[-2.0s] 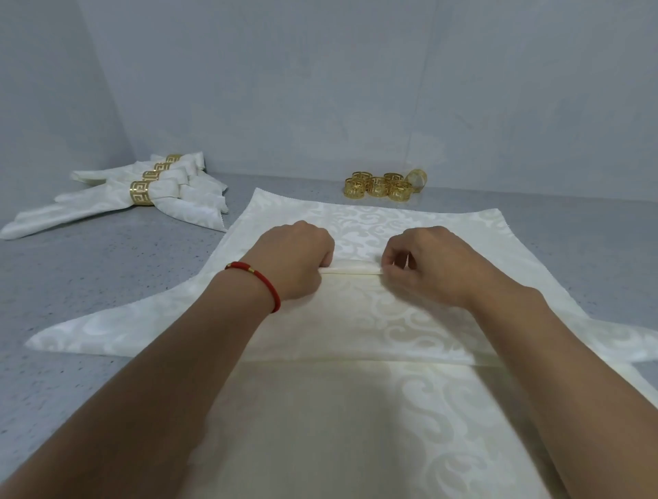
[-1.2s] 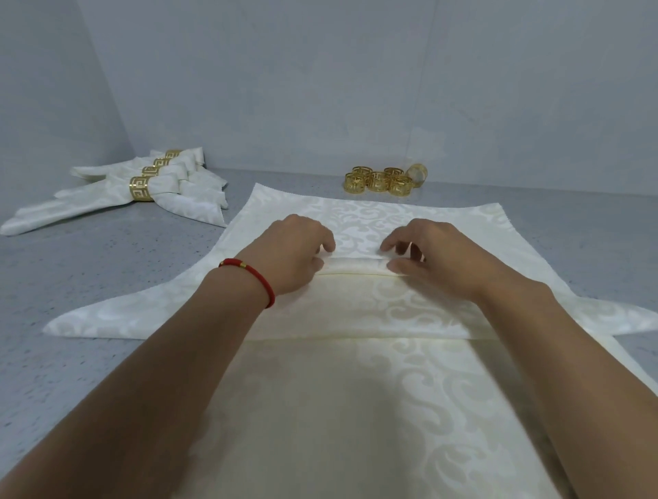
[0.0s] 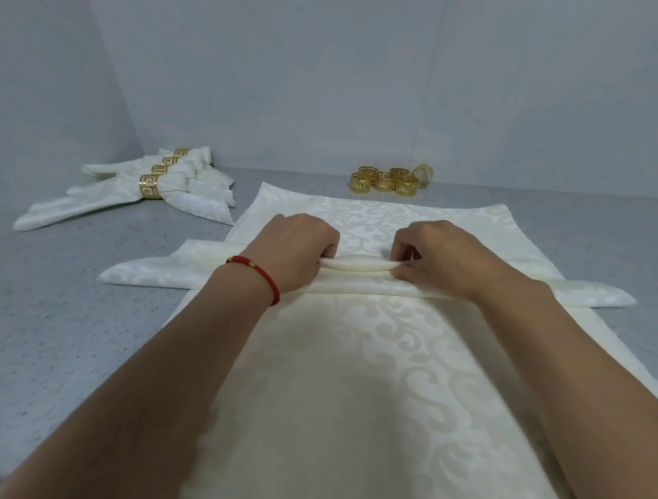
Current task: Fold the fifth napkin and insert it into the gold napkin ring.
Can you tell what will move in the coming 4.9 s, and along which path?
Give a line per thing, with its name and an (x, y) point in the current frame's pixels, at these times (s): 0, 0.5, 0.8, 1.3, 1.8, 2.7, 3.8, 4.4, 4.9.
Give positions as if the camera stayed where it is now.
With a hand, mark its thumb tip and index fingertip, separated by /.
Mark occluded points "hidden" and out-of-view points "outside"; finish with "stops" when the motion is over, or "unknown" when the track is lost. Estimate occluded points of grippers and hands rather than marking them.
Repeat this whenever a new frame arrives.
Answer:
white damask napkin: (360, 274) (359, 276) (354, 289) (326, 288) (329, 292) (435, 290) (417, 294) (369, 289) (368, 285)
left hand: (312, 252)/(327, 255) (319, 255)/(325, 259) (313, 273)/(328, 280) (307, 272)/(302, 288) (319, 282)/(303, 279) (347, 296)/(342, 288) (350, 283)/(353, 274) (346, 283)/(350, 277) (356, 281)/(344, 279)
right hand: (398, 267)/(399, 263) (392, 267)/(394, 271) (389, 294)/(402, 290) (326, 272)/(344, 267) (324, 284)/(347, 268) (352, 280)/(350, 273) (431, 271)/(412, 283) (382, 281)/(398, 277) (377, 299)/(366, 263)

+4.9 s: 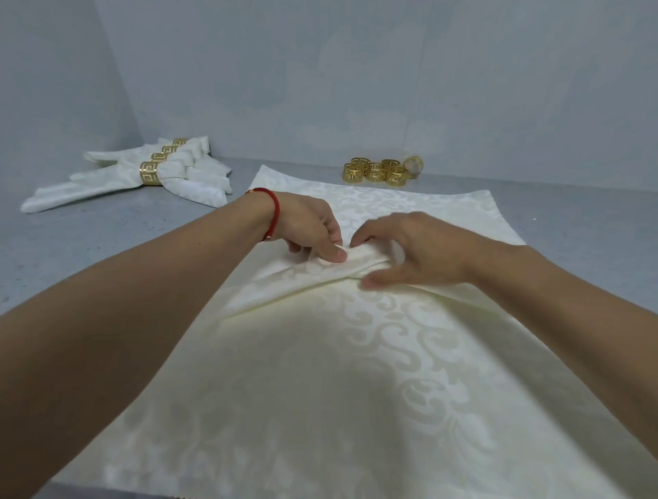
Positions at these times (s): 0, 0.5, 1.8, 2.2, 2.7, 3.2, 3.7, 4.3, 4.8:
white damask napkin: (355, 264) (359, 261) (369, 256) (364, 236) (317, 207) (315, 194) (314, 190) (326, 191) (326, 195)
gold napkin ring: (396, 177) (396, 177) (396, 177) (396, 177) (396, 177) (408, 169) (405, 201) (387, 199) (366, 203)
left hand: (344, 260)/(332, 260) (350, 249)/(350, 250) (355, 261)/(356, 237) (333, 226)/(333, 211) (283, 210)/(281, 209) (281, 204)/(277, 204) (273, 201)/(270, 205) (287, 207)/(288, 201) (294, 213)/(295, 204)
right hand: (362, 276)/(353, 243) (366, 246)/(353, 255) (361, 246)/(357, 240) (420, 184)/(403, 211) (402, 178)/(400, 176) (408, 161)/(407, 176) (408, 203)/(399, 190) (389, 212)/(383, 185) (366, 217)/(366, 192)

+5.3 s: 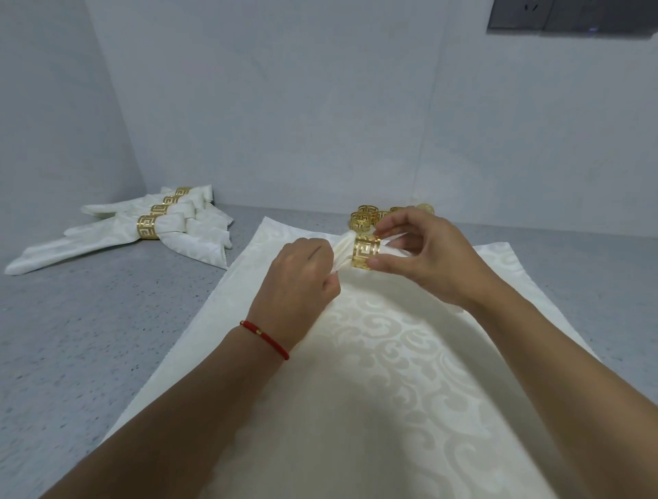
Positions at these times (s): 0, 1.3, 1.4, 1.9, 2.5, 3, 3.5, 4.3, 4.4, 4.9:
white damask napkin: (344, 253) (355, 258) (352, 254) (356, 269) (352, 273) (353, 280) (358, 271) (347, 264) (352, 265) (344, 268)
gold napkin ring: (365, 253) (376, 257) (375, 253) (340, 262) (336, 271) (338, 276) (364, 265) (348, 257) (353, 258) (344, 263)
left hand: (320, 274)/(323, 271) (328, 261)/(330, 271) (340, 277)/(332, 253) (365, 279)/(352, 244) (360, 291)/(344, 254) (361, 302)/(349, 257) (333, 279)/(331, 257) (330, 266)/(333, 254) (333, 262)/(338, 254) (329, 279)/(329, 266)
right hand: (367, 262)/(379, 233) (370, 257)/(374, 261) (368, 252)/(374, 253) (358, 265)/(359, 263) (356, 260)/(359, 258) (354, 273)/(363, 276) (376, 253)/(404, 261) (362, 250)/(365, 234) (371, 246)/(366, 252) (361, 265)/(353, 264)

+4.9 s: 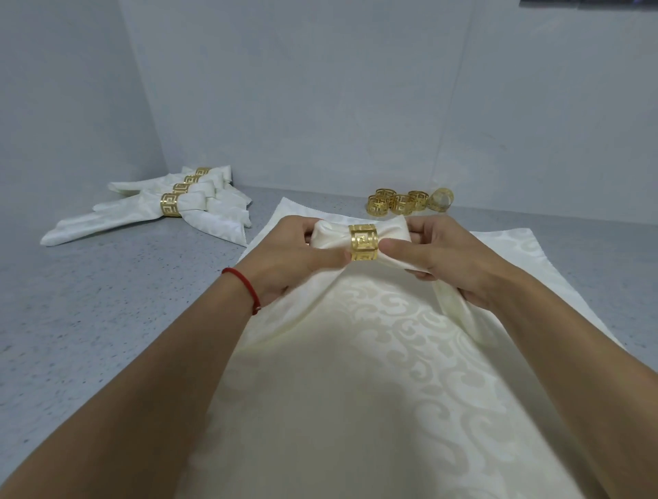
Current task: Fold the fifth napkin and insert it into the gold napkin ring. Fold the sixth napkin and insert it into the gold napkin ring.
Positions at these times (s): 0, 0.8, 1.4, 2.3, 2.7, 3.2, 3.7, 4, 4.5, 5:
white damask napkin: (363, 247) (335, 244) (161, 244) (169, 218) (164, 222) (146, 220) stops
gold napkin ring: (363, 242) (335, 241) (158, 242) (167, 216) (162, 207) (148, 216) stops
white damask napkin: (389, 334) (389, 334) (389, 334) (389, 334) (389, 334) (389, 334) (401, 346) (404, 343) (385, 340) (369, 358)
left hand: (348, 257)/(347, 245) (302, 260)/(310, 241) (89, 248)/(98, 246) (124, 209)/(117, 197) (134, 237)/(145, 214) (309, 282)/(301, 273) (306, 262)/(317, 257) (324, 272)/(329, 256) (391, 443)/(440, 416) outside
right hand: (380, 244)/(372, 243) (364, 214)/(393, 244) (167, 218)/(193, 229) (185, 211)/(195, 218) (282, 214)/(290, 216) (523, 284)/(516, 289) (555, 292)/(539, 286) (566, 333)/(549, 325) (440, 492)/(459, 474) (398, 436)/(413, 436)

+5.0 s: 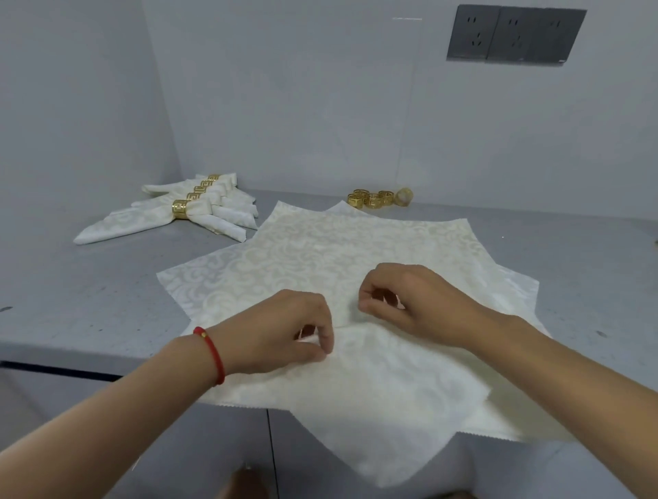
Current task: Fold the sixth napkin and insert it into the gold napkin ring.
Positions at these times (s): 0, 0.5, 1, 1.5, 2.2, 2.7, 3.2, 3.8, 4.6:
white damask napkin: (350, 298) (351, 298) (346, 288) (348, 322) (347, 301) (340, 302) (347, 305) (341, 312) (342, 316)
left hand: (328, 355)/(332, 348) (330, 337)/(331, 342) (299, 265)/(283, 280) (310, 277)/(282, 293) (312, 234)/(308, 235) (324, 225)/(325, 216) (340, 234)/(347, 234) (334, 207)/(339, 208) (339, 214)/(342, 218)
right hand: (362, 303)/(371, 306) (365, 372)/(378, 372) (382, 326)/(371, 275) (398, 292)/(430, 310) (386, 227)/(396, 229) (349, 248)/(357, 249) (360, 223)/(363, 224) (362, 221)/(352, 221) (356, 225)/(355, 227)

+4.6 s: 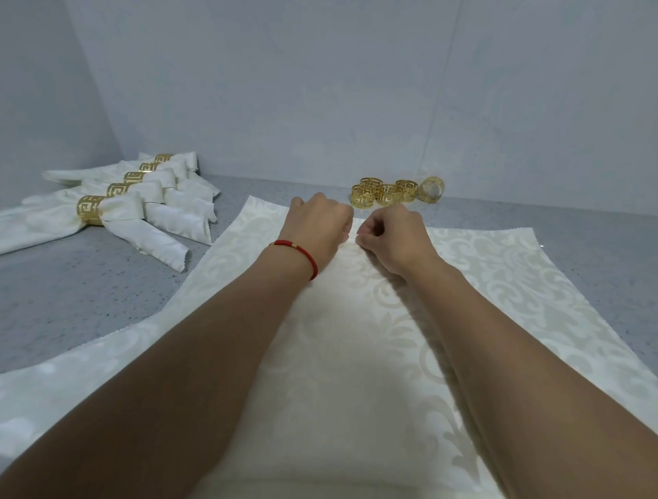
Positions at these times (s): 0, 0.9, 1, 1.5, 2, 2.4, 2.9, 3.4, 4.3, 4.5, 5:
white damask napkin: (341, 350) (345, 349) (346, 350) (346, 349) (345, 352) (347, 353) (351, 361) (349, 361) (350, 360) (355, 350) (353, 352)
left hand: (339, 222)/(343, 227) (340, 232)/(342, 231) (336, 230)/(344, 232) (336, 237)/(340, 222) (303, 253)/(329, 255) (325, 241)/(334, 230) (297, 268)/(322, 275) (304, 265)/(318, 280) (308, 272)/(315, 274) (294, 264)/(320, 269) (306, 283)/(315, 277)
right hand: (365, 238)/(363, 241) (371, 236)/(364, 239) (375, 233)/(364, 237) (387, 249)/(375, 250) (388, 258)/(376, 249) (385, 255)/(376, 247) (397, 275)/(382, 272) (394, 271)/(394, 270) (391, 287)/(397, 285) (394, 285)/(396, 282) (394, 296)/(395, 295)

